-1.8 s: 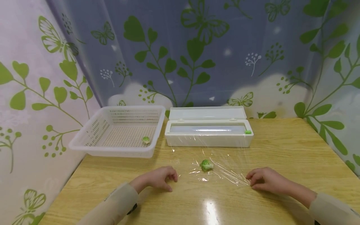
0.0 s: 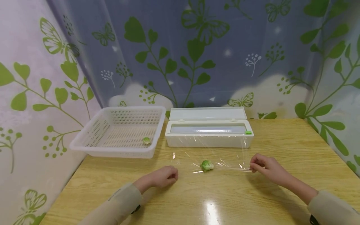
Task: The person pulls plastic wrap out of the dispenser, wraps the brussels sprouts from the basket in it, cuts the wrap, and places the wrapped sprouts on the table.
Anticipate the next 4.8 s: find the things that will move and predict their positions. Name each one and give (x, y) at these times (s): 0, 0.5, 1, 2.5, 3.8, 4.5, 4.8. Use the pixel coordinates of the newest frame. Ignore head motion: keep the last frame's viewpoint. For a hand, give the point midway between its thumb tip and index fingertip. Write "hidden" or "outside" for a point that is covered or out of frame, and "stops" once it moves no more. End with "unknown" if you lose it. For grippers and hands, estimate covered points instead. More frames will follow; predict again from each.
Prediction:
left hand: (177, 177) (177, 175) (177, 165) (177, 156) (176, 156) (180, 164) (179, 164)

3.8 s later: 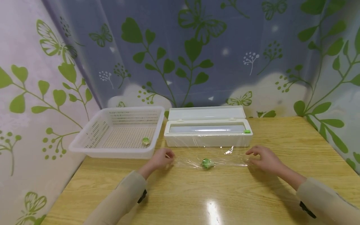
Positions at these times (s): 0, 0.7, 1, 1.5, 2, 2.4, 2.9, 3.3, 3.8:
left hand: (175, 156) (179, 164) (178, 164) (181, 157) (184, 151) (189, 146) (197, 138) (208, 132) (223, 127)
right hand: (244, 155) (242, 162) (242, 163) (243, 149) (246, 136) (246, 131) (243, 129) stops

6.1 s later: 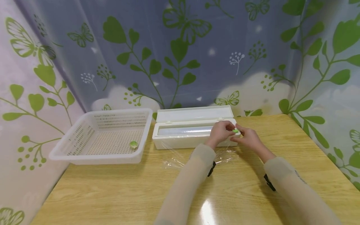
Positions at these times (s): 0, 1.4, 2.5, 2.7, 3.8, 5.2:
green slide cutter tab: (236, 131) (232, 131) (219, 132) (218, 131) (202, 132) (195, 133)
left hand: (232, 130) (228, 130) (217, 131) (215, 131) (200, 131) (194, 132)

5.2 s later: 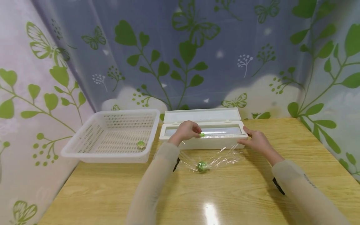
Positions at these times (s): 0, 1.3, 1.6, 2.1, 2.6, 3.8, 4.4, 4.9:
green slide cutter tab: (201, 134) (193, 135) (191, 134) (189, 135) (189, 135) (185, 135) stops
left hand: (200, 134) (191, 134) (190, 134) (188, 134) (187, 134) (184, 134) (182, 134) (181, 134)

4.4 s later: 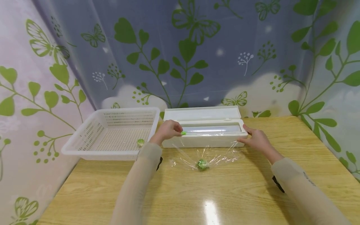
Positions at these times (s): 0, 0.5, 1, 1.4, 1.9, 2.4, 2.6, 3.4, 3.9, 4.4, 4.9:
green slide cutter tab: (183, 133) (182, 133) (181, 134) (180, 133) (180, 134) (174, 134) (171, 134) (168, 134) stops
left hand: (182, 133) (181, 133) (180, 133) (179, 133) (179, 133) (174, 133) (170, 134) (168, 133) stops

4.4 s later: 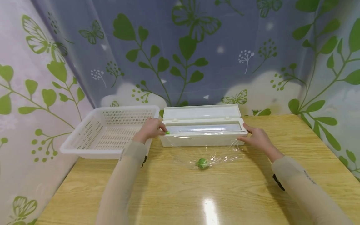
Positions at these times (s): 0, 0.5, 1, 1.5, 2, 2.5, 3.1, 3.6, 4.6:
left hand: (167, 132) (165, 132) (165, 132) (162, 132) (162, 131) (172, 128) (180, 131) (181, 133) (181, 146)
right hand: (237, 129) (237, 129) (237, 129) (238, 129) (238, 129) (235, 131) (233, 136) (233, 144) (237, 145)

